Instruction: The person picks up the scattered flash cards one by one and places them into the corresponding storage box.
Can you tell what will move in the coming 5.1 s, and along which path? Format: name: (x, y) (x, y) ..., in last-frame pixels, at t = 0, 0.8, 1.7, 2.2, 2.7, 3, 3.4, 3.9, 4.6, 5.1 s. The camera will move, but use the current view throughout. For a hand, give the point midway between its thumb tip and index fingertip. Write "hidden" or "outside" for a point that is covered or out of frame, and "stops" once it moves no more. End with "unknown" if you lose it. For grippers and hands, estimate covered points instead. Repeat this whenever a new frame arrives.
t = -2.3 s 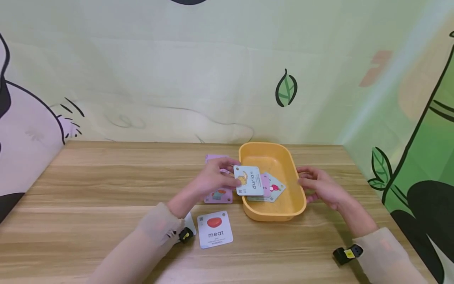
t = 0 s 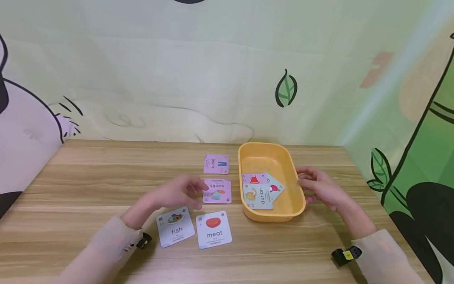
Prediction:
fish flash card: (175, 226) (176, 227) (175, 219) (174, 213) (179, 208) (180, 204) (189, 194) (206, 186) (236, 181) (248, 177)
left hand: (203, 194) (187, 209) (184, 207) (181, 196) (178, 192) (178, 189) (184, 182) (197, 176) (225, 172) (237, 168)

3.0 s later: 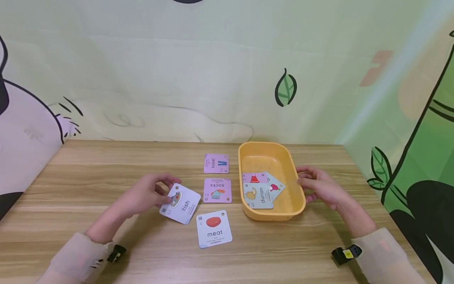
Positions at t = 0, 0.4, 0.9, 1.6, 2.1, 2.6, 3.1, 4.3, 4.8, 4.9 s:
fish flash card: (180, 204) (189, 193) (206, 186) (236, 181) (248, 177) (251, 179) (256, 187) stops
left hand: (179, 189) (184, 182) (197, 176) (225, 172) (237, 167) (243, 168) (236, 167) (210, 159) stops

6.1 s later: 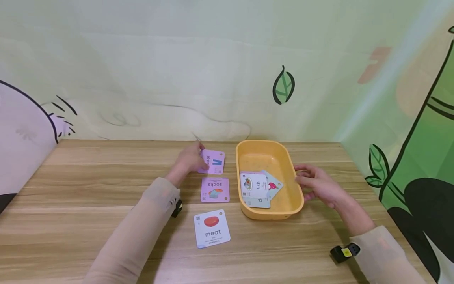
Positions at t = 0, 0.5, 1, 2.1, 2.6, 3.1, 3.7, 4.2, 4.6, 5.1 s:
purple jeans flash card: (211, 162) (210, 162) (209, 161) (226, 156) (241, 160) (245, 167) (248, 173) (254, 177) stops
left hand: (205, 157) (202, 155) (200, 153) (213, 151) (227, 154) (235, 158) (236, 158) (235, 155) (226, 161) (220, 178)

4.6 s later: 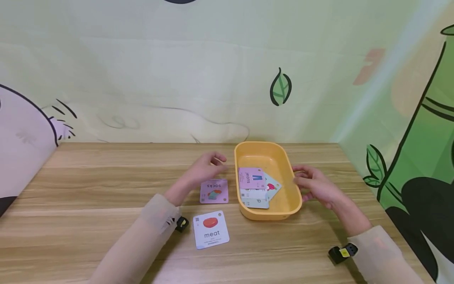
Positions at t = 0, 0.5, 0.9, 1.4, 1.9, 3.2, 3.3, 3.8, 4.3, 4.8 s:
purple socks flash card: (214, 192) (214, 192) (214, 191) (215, 191) (211, 187) (211, 180) (212, 179) (217, 173) (227, 173) (241, 175)
left hand: (225, 163) (218, 179) (214, 186) (211, 187) (208, 181) (205, 171) (205, 170) (209, 167) (217, 167) (233, 168)

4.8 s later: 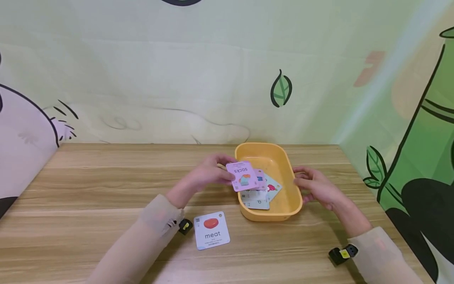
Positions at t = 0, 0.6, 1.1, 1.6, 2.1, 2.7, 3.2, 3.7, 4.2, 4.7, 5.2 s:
purple socks flash card: (242, 176) (248, 182) (256, 184) stops
left hand: (233, 169) (240, 173) (240, 170) (234, 169) (222, 180) (217, 205) (218, 214) (215, 216) (214, 215) (211, 209) (207, 204)

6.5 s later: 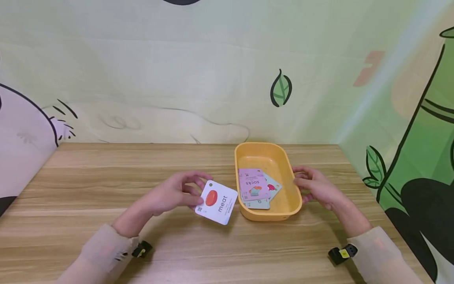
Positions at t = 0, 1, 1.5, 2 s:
meat flash card: (216, 203) (248, 183) (251, 189) (255, 196)
left hand: (206, 187) (237, 174) (242, 178) (241, 178)

